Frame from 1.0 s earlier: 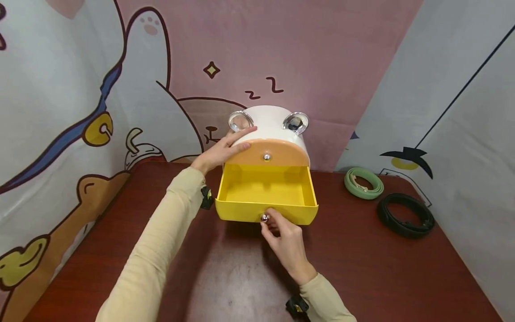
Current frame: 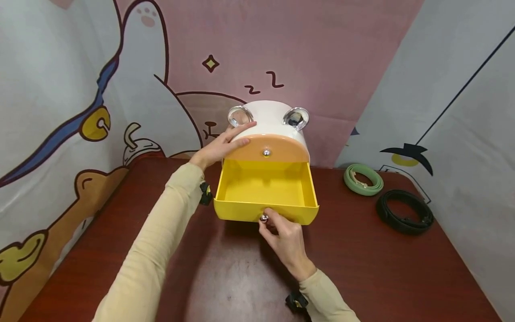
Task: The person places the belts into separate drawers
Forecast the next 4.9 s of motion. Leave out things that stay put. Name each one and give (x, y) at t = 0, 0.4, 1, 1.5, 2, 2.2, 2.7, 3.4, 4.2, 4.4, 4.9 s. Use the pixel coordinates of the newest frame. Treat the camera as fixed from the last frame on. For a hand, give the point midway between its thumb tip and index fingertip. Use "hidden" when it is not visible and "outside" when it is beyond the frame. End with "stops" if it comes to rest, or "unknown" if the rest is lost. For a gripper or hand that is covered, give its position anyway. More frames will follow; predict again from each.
right hand: (268, 218) (270, 221) (325, 212) (327, 205) (329, 202) (330, 198) (336, 192) (365, 179) (379, 179) stops

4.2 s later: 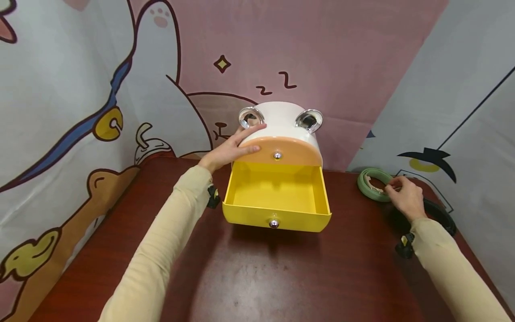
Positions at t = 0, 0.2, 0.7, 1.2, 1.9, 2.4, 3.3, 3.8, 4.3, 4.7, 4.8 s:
coiled green belt: (377, 184) (377, 184) (379, 184) (366, 185) (353, 191) (353, 195) (352, 191) (354, 192) (357, 187) (353, 187) (352, 184)
right hand: (396, 185) (399, 184) (399, 182) (385, 184) (373, 187) (376, 187) (376, 182) (378, 180) (382, 174) (378, 172) (378, 169)

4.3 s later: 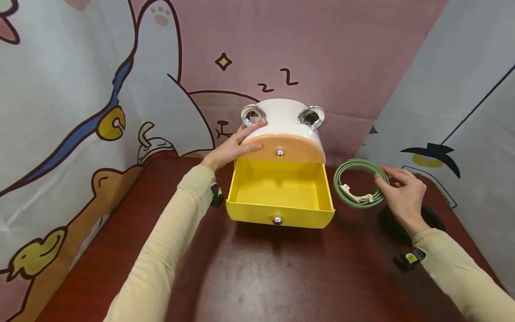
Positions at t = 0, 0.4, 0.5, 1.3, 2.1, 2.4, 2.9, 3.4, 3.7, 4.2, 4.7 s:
coiled green belt: (360, 183) (356, 184) (356, 181) (346, 171) (322, 175) (308, 179) (293, 185) (285, 189) stops
right hand: (385, 170) (381, 169) (381, 165) (370, 154) (346, 157) (330, 161) (312, 170) (303, 174) (301, 176) (302, 176) (304, 178)

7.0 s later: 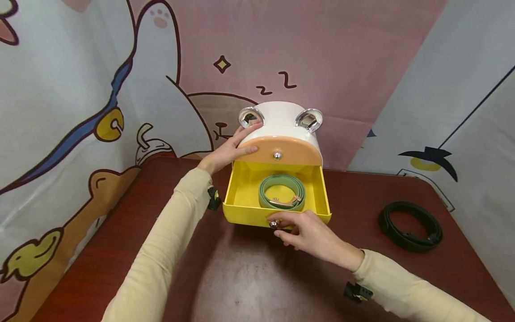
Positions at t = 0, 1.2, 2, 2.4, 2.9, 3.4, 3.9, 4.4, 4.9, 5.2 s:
yellow drawer: (276, 199) (277, 196) (275, 190) (276, 188) (276, 188) (276, 184) (277, 180) (277, 179) (277, 177) (276, 175)
right hand: (276, 230) (275, 218) (273, 208) (274, 204) (275, 201) (274, 195) (275, 187) (275, 186) (276, 180) (276, 177)

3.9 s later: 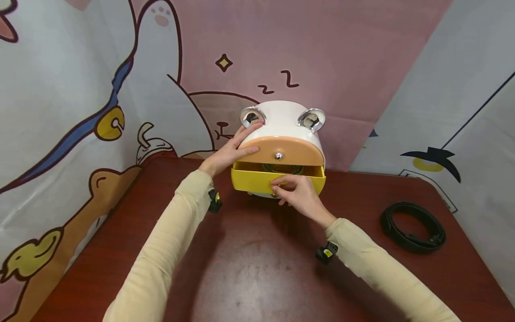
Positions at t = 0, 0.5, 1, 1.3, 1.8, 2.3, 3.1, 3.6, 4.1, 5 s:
right hand: (276, 187) (277, 186) (277, 180) (277, 177) (277, 178) (280, 178) (280, 181) (282, 187) (279, 195) (277, 198)

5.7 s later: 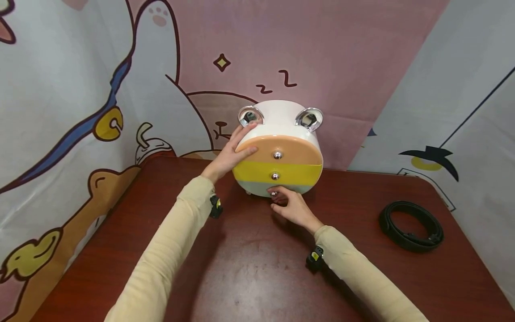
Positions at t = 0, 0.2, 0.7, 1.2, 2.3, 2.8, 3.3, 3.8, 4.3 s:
pale green drawer: (274, 190) (274, 190) (275, 194) (276, 198) (274, 202) (274, 204) (275, 207) stops
right hand: (275, 199) (275, 201) (276, 209) (276, 216) (276, 224) (274, 226) (275, 231) (271, 239) (273, 240)

